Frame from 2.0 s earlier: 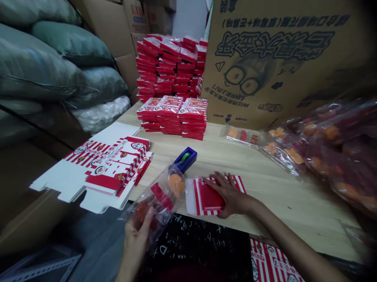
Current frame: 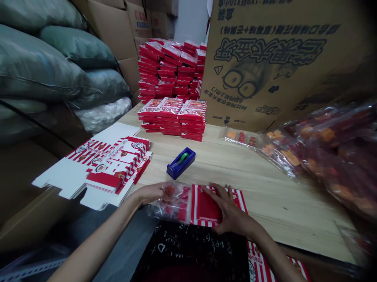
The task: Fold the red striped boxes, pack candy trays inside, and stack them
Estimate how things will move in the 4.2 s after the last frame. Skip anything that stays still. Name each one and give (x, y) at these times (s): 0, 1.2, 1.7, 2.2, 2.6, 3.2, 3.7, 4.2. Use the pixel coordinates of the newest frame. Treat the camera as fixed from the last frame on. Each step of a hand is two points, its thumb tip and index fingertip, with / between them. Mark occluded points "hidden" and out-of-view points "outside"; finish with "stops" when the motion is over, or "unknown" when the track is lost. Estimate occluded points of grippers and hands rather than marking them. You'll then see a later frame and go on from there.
red striped box: (214, 206) (216, 203) (208, 259) (208, 259) (208, 253) (209, 259) (212, 264) (214, 266)
wrapped candy tray: (176, 203) (216, 186) hidden hidden hidden hidden hidden hidden
left hand: (173, 204)/(178, 195) (201, 198)/(192, 169) (198, 216)/(205, 214) (206, 218)/(207, 214) (201, 219)/(199, 215) (204, 222)/(208, 213) (199, 220)/(206, 219) (211, 225)/(213, 228)
right hand: (215, 229)/(201, 187) (203, 222)/(237, 191) unknown

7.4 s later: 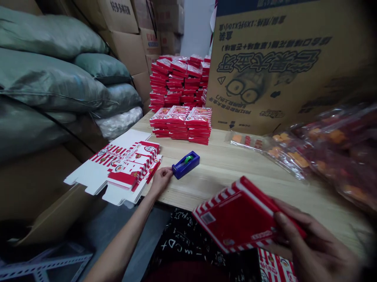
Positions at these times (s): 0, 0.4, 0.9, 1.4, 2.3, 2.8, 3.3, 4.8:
red striped box: (243, 217) (231, 188) (229, 188) (230, 193) (182, 106) (177, 110) stops
red striped box: (134, 164) (134, 164) (134, 164) (134, 164) (134, 164) (132, 164) (172, 155) (228, 217)
right hand: (273, 217)/(270, 204) (246, 199)/(236, 192) (246, 198)/(239, 181) (266, 226)/(265, 205) (184, 100)/(186, 97) (184, 118)/(188, 111) unknown

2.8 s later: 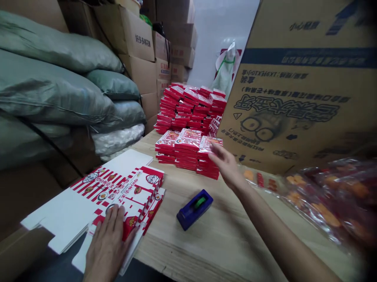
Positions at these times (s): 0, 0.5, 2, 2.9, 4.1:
red striped box: (130, 202) (194, 209) outside outside outside
left hand: (133, 227)/(122, 208) (172, 265)/(172, 240) outside outside/(232, 270) outside

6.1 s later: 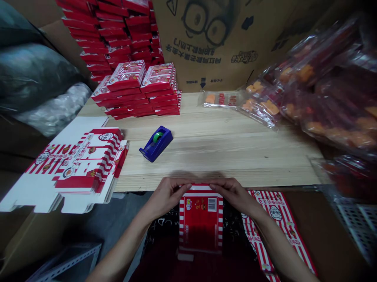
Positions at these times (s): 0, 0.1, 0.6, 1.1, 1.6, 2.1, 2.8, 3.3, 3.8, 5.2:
red striped box: (201, 220) (201, 221) (202, 228) (202, 224) (201, 223) (201, 226) (204, 215) (206, 221) hidden (196, 183)
left hand: (192, 188)/(197, 187) (191, 189)/(201, 187) (192, 201)/(200, 191) (194, 195)/(200, 190) (185, 198)/(191, 187) (187, 206)/(193, 193) (145, 151)/(141, 147) (145, 146)/(144, 150) (141, 157)/(143, 156) (191, 166)/(195, 152)
right hand: (210, 186)/(202, 182) (211, 187)/(203, 182) (214, 203)/(204, 189) (215, 200)/(206, 189) (215, 200)/(205, 189) (213, 202)/(204, 190) (215, 190)/(212, 187) (223, 197)/(219, 194) unknown

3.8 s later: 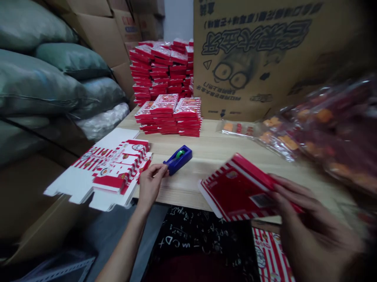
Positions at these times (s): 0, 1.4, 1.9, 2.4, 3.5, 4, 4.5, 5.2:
red striped box: hidden (214, 201) (213, 182) (213, 176) (213, 187) (218, 192) (217, 195) (207, 201)
wrapped candy tray: (239, 129) (239, 129) (239, 129) (235, 117) (156, 208) (168, 210) (176, 203) (185, 186)
left hand: (170, 168)/(170, 168) (212, 184)/(216, 173) (205, 168)/(208, 163) (198, 172)/(198, 160) (155, 210)/(152, 207) (164, 213)/(164, 208) (168, 206)/(170, 199) (184, 194)/(188, 190)

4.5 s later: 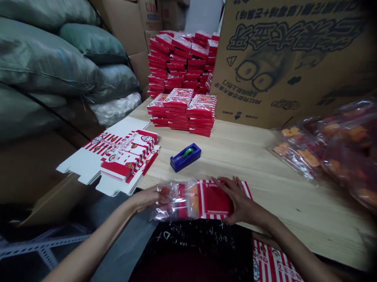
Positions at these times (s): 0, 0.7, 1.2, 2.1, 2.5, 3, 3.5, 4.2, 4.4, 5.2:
red striped box: (221, 199) (212, 204) (221, 215) (208, 247) (207, 246) (210, 248) (212, 249) (210, 251) (211, 253) (211, 247)
wrapped candy tray: (178, 201) (191, 185) (216, 188) hidden hidden hidden hidden hidden hidden hidden
left hand: (171, 202)/(173, 195) (190, 193)/(194, 190) (207, 203)/(202, 179) (195, 211)/(200, 205) (200, 207)/(200, 201) (205, 210)/(203, 208) (201, 214)/(208, 214) (206, 216)/(211, 216) (206, 217)/(210, 216) (211, 210)/(216, 212)
right hand: (224, 219)/(213, 178) (208, 224)/(216, 186) (211, 230)/(247, 205) (221, 228)/(216, 220) (223, 227)/(217, 217) (232, 220)/(227, 211) (234, 227)/(227, 220) (228, 227)/(222, 222) (228, 229)/(221, 221) (224, 215)/(219, 210)

